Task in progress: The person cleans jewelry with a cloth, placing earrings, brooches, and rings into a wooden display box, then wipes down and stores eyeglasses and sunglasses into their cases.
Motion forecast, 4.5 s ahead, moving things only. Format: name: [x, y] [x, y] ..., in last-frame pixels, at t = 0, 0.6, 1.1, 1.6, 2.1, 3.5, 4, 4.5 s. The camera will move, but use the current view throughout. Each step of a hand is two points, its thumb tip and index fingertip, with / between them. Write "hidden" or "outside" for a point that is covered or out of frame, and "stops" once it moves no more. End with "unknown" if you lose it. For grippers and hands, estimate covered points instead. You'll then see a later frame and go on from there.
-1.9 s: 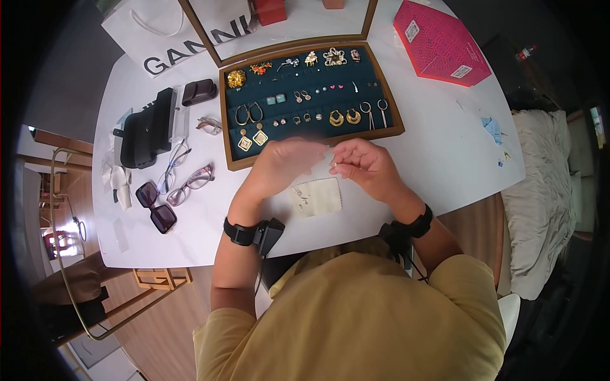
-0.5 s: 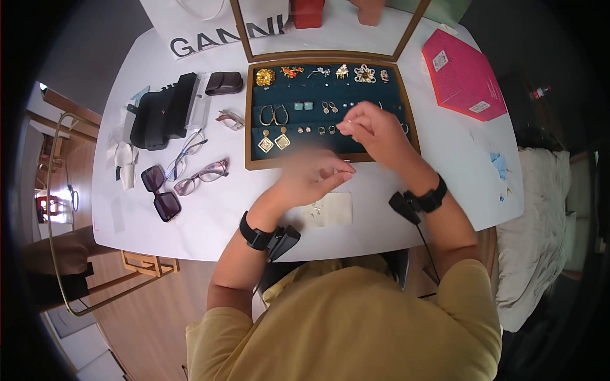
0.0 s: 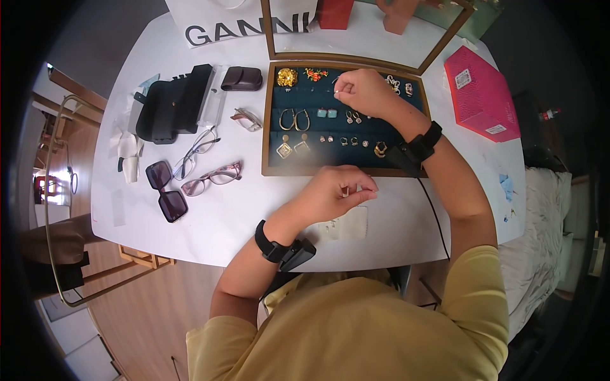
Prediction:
small pearl stud earring: [336, 92] [385, 100] [361, 98] [352, 94] hidden hidden [345, 92] [345, 92]
small pearl stud earring: [376, 194] [377, 195] hidden hidden hidden hidden hidden [362, 165]
left hand: [371, 197]/[374, 192] [372, 198]/[373, 194] [374, 198]/[373, 194] [374, 202]/[374, 196] [373, 202]/[374, 197] [374, 202]/[375, 197] [362, 172]/[360, 166] [360, 172]/[358, 158]
right hand: [337, 96]/[341, 93] [388, 102]/[390, 100] [365, 101]/[369, 98] [358, 102]/[359, 97] [360, 99]/[357, 97] [348, 90]/[349, 92] [371, 106]/[371, 106] [369, 167]/[372, 165]

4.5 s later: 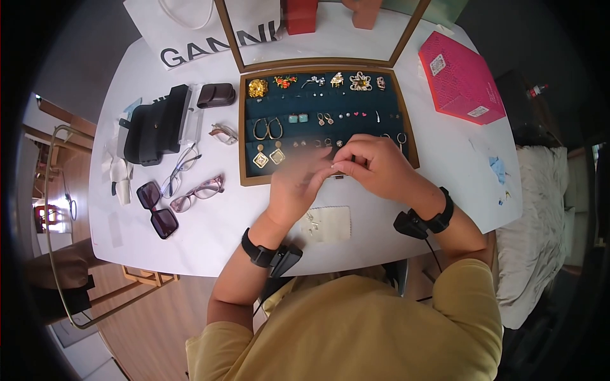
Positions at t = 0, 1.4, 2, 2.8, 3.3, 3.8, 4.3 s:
small pearl stud earring: [333, 165] [366, 98] stops
left hand: [332, 172]/[329, 159] [325, 168]/[325, 153] [326, 168]/[327, 156] [332, 182]/[331, 179] [299, 219]/[302, 212] [307, 225]/[307, 219] [305, 222]/[306, 218]
right hand: [338, 167]/[341, 164] [370, 96]/[372, 98] [373, 90]/[376, 93] [344, 208]/[348, 203] [319, 217]/[312, 216] stops

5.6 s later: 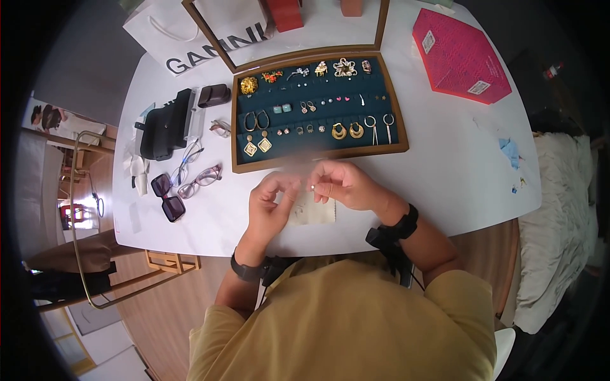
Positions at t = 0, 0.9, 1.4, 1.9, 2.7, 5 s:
small pearl stud earring: [313, 187] [310, 183] [314, 173] [313, 176] stops
left hand: [297, 188]/[298, 180] [307, 190]/[309, 179] [289, 172]/[291, 165] [249, 95]/[250, 91] [247, 89]/[247, 87] [253, 96]/[253, 95]
right hand: [315, 186]/[315, 188] [313, 185]/[315, 184] [316, 177]/[315, 175] unknown

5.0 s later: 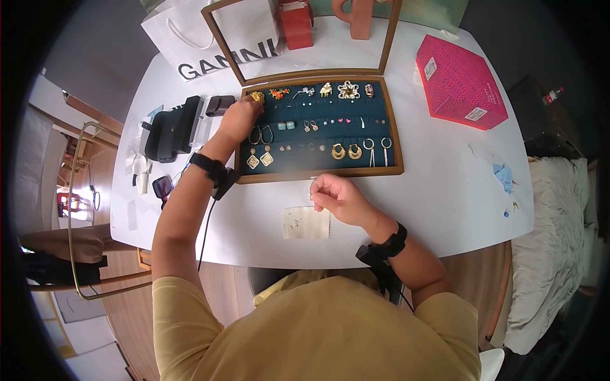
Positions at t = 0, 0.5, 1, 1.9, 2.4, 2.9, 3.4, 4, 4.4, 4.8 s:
small pearl stud earring: [311, 194] [311, 194] [312, 188] [335, 101] hidden hidden hidden [344, 103] stops
left hand: [259, 111]/[259, 110] [261, 112]/[259, 113] [307, 185]/[316, 177] [335, 101]/[333, 95] [344, 99]/[345, 97] [340, 100]/[340, 99] [343, 101]/[339, 101] [323, 121]/[324, 118] [286, 231]/[286, 222] [288, 230]/[286, 223]
right hand: [312, 198]/[311, 197] [312, 196]/[313, 195] [315, 194]/[312, 193] [314, 192]/[311, 192] [313, 191]/[312, 194] [313, 191]/[312, 195] [313, 192]/[310, 193] [308, 199]/[308, 198] [303, 228]/[300, 224] [298, 227]/[300, 225]

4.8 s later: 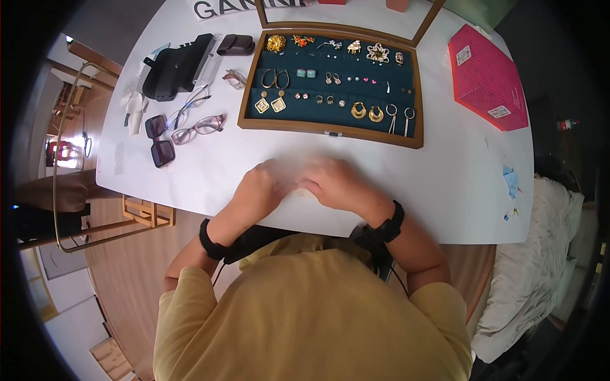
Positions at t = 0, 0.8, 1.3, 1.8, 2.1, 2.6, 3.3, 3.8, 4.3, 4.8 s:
tiny silver stud earring: hidden hidden [317, 158] [350, 113] [366, 91] [388, 63] hidden hidden [396, 67] [396, 67]
left hand: [290, 186]/[290, 178] [301, 165]/[303, 138] [300, 162]/[303, 136] [302, 162]/[310, 153] [311, 135]/[316, 127] [385, 65]/[384, 60] [395, 69]/[390, 65] [396, 66]/[392, 65] [377, 77]/[377, 75] [315, 154]/[326, 145]
right hand: [303, 183]/[305, 182] [318, 160]/[316, 156] [320, 161]/[314, 152] [322, 158]/[316, 149] [321, 156]/[313, 148] [318, 159]/[312, 155] [314, 161]/[309, 159] [313, 159]/[308, 156] [322, 152]/[320, 141] [324, 153]/[324, 138]

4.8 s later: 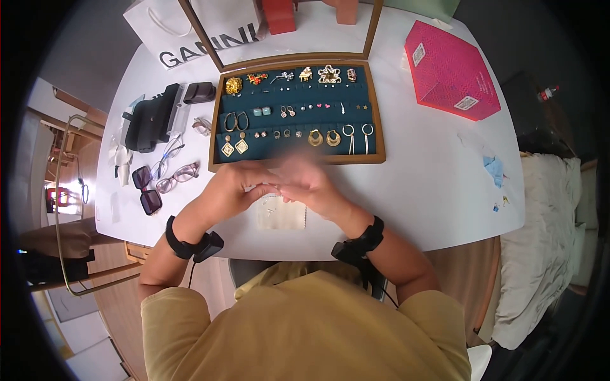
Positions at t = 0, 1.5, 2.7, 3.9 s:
left hand: [272, 191]/[279, 181] [301, 87]/[303, 85] [299, 87]/[300, 86] [262, 215]/[263, 209]
right hand: [282, 188]/[281, 174] [286, 183]/[282, 170] [283, 185]/[281, 173] [278, 210]/[278, 206]

